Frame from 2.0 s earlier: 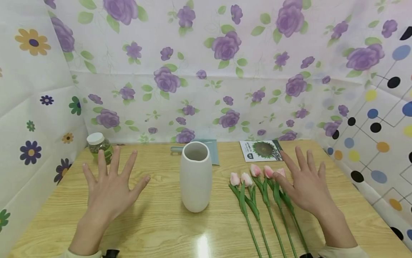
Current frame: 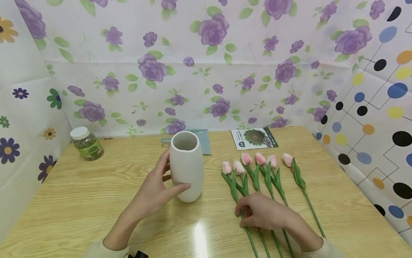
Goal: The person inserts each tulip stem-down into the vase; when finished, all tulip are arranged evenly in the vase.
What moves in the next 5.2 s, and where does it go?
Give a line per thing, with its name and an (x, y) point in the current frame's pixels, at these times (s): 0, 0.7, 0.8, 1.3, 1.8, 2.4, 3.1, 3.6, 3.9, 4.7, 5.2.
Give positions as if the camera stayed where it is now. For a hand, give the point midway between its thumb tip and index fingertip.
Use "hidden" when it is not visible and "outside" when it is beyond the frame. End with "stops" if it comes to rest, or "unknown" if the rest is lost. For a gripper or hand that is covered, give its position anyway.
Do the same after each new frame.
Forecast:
pale pink tulip: (239, 206) (237, 206) (237, 205) (236, 192) (237, 189) (237, 176) (238, 165) (239, 154) (241, 142) (249, 134) (250, 130)
left hand: (182, 163) (182, 163) (182, 164) (182, 164) (182, 164) (184, 165) (184, 168) (186, 170) stops
right hand: (234, 217) (233, 213) (233, 212) (229, 204) (228, 198) (230, 180) (232, 172) (232, 162) (232, 149) (238, 134) (240, 129)

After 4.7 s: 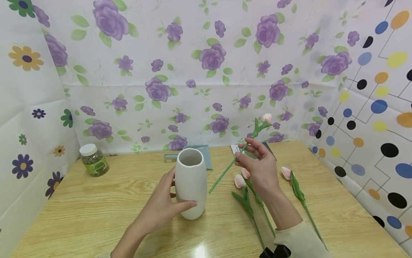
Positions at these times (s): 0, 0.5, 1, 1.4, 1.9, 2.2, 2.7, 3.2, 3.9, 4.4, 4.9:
pale pink tulip: (247, 145) (248, 141) (247, 138) (248, 136) (250, 133) (250, 131) (249, 127) (247, 124) (236, 115) (223, 113) (213, 114)
right hand: (237, 146) (238, 141) (238, 137) (239, 134) (239, 132) (238, 131) (234, 130) (230, 129) (217, 128) (206, 131) (198, 136)

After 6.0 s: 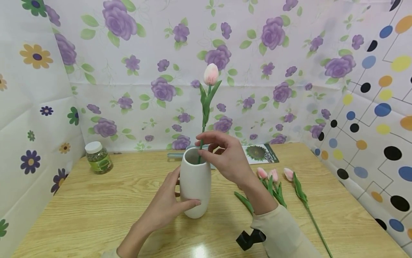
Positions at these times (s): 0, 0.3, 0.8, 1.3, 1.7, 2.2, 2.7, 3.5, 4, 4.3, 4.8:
pale pink tulip: (205, 123) (203, 130) (200, 154) stops
right hand: (196, 145) (197, 150) (213, 156) (233, 161) (245, 171) (253, 182) (255, 195) (253, 215) (250, 219) stops

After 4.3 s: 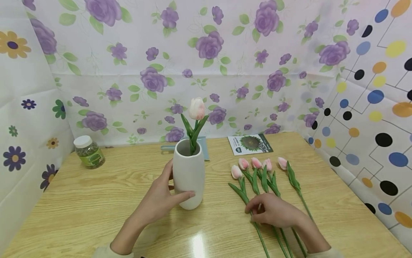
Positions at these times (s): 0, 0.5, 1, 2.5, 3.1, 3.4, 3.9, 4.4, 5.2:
pale pink tulip: (249, 208) (250, 208) (249, 207) (248, 184) (246, 172) (245, 169) (245, 167) (243, 162) (243, 148)
right hand: (243, 212) (243, 212) (242, 207) (241, 185) (239, 173) (238, 170) (236, 165) (234, 160) (234, 147)

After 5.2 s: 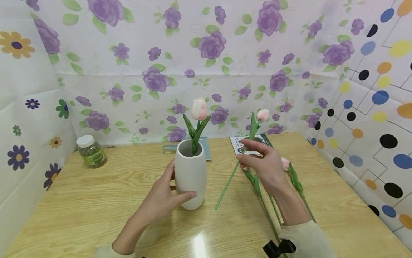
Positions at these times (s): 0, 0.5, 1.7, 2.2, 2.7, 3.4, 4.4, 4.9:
pale pink tulip: (245, 148) (245, 140) (251, 127) (255, 123) (249, 108) (223, 111) (196, 154) (196, 154)
right hand: (236, 148) (235, 139) (239, 125) (242, 119) (231, 114) (206, 130) (212, 158) (241, 162)

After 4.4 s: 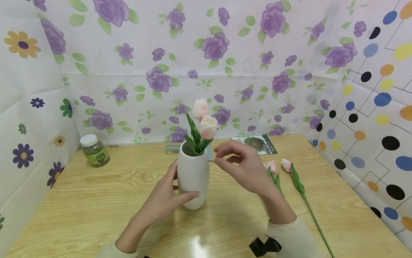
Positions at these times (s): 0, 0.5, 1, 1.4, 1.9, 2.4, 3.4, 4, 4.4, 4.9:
pink tulip: (264, 198) (264, 198) (264, 198) (264, 198) (264, 198) (265, 199) (257, 198) (255, 182) (259, 170) (258, 164)
right hand: (215, 158) (244, 163) (255, 178) (259, 187) (259, 199) (256, 205) (249, 201) (248, 185) (249, 173) (248, 166)

